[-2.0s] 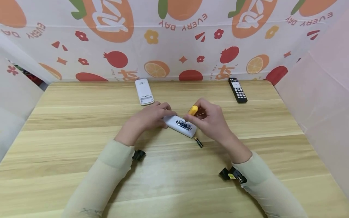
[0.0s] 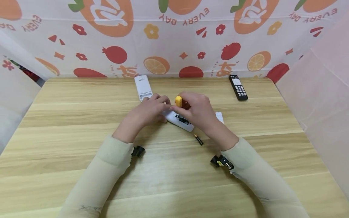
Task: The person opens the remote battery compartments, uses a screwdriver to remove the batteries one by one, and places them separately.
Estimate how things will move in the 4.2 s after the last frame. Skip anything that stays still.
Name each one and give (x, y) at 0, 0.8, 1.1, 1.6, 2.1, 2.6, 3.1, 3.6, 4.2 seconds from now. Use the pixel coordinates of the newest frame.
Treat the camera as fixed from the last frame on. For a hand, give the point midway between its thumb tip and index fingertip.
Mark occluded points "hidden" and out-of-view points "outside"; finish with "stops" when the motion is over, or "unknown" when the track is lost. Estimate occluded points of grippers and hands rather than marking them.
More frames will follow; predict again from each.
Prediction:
yellow-handled screwdriver: (179, 104) (183, 101) (186, 102) (197, 102) (196, 103) (188, 105) (181, 107) (179, 108) (181, 117)
dark blue battery: (184, 119) (186, 119) (186, 119) (198, 129) stops
right hand: (165, 106) (170, 99) (173, 102) (183, 101) (183, 100) (175, 103) (167, 109) (164, 110) (166, 121)

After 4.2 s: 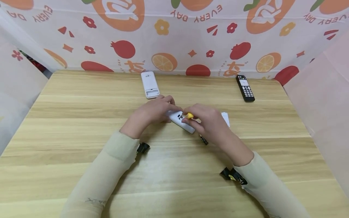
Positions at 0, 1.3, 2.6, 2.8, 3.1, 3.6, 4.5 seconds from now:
yellow-handled screwdriver: (189, 116) (210, 95) (288, 91) (289, 89) (299, 89) (264, 112) (262, 124)
long white remote: (179, 120) (181, 120) (187, 94) (189, 93) (190, 92) (190, 92) (189, 88)
left hand: (166, 116) (166, 117) (181, 93) (182, 92) (182, 93) (182, 94) (231, 94)
right hand: (174, 119) (198, 98) (231, 83) (233, 83) (237, 81) (228, 100) (227, 115)

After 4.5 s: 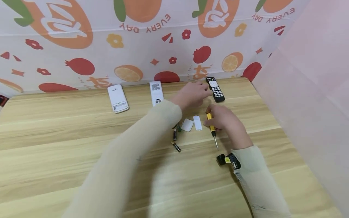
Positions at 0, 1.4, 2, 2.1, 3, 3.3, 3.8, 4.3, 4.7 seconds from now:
yellow-handled screwdriver: (212, 127) (200, 131) stops
black remote: (215, 89) (205, 88) (190, 83) (190, 84) (173, 118) (170, 122) (171, 124) (171, 124) (162, 120)
left hand: (198, 97) (191, 88) (174, 95) (175, 100) (161, 119) (159, 124) (159, 125) (160, 126) (154, 122)
right hand: (196, 119) (192, 106) (184, 90) (182, 90) (170, 111) (166, 117) (163, 122) (165, 122) (167, 118)

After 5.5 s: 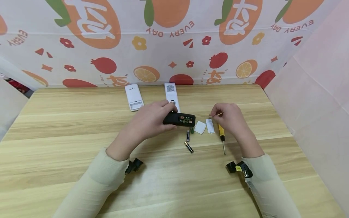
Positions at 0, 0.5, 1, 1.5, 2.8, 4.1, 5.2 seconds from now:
yellow-handled screwdriver: (222, 134) (222, 134) (222, 134) (219, 134) (135, 136) (147, 133) (148, 121)
black remote: (176, 119) (174, 122) (166, 125) (166, 131) (166, 135) stops
black and gold battery: (185, 118) (185, 121) (176, 126) (172, 131) (168, 135) stops
green and black battery: (185, 121) (184, 124) (174, 129) (171, 134) (166, 138) stops
left hand: (167, 121) (165, 123) (157, 127) (154, 132) stops
right hand: (204, 116) (205, 124) (212, 118) (210, 121) (162, 119) (148, 132) (160, 120)

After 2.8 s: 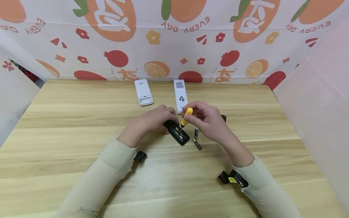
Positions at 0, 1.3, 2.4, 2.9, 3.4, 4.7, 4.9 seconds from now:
yellow-handled screwdriver: (185, 119) (177, 123) (190, 107) (186, 109) (179, 122) (183, 117) (189, 109)
right hand: (175, 114) (160, 127) (173, 115) (170, 119) (161, 132) (165, 124) (172, 117)

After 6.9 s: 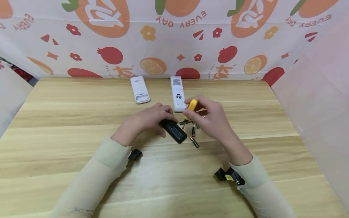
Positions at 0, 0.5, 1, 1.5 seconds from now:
yellow-handled screwdriver: (190, 111) (227, 115) (235, 128) (237, 133)
black remote: (172, 130) (177, 126) (208, 100) (210, 100)
left hand: (162, 128) (166, 125) (196, 98) (201, 95)
right hand: (177, 107) (218, 104) (223, 114) (223, 120)

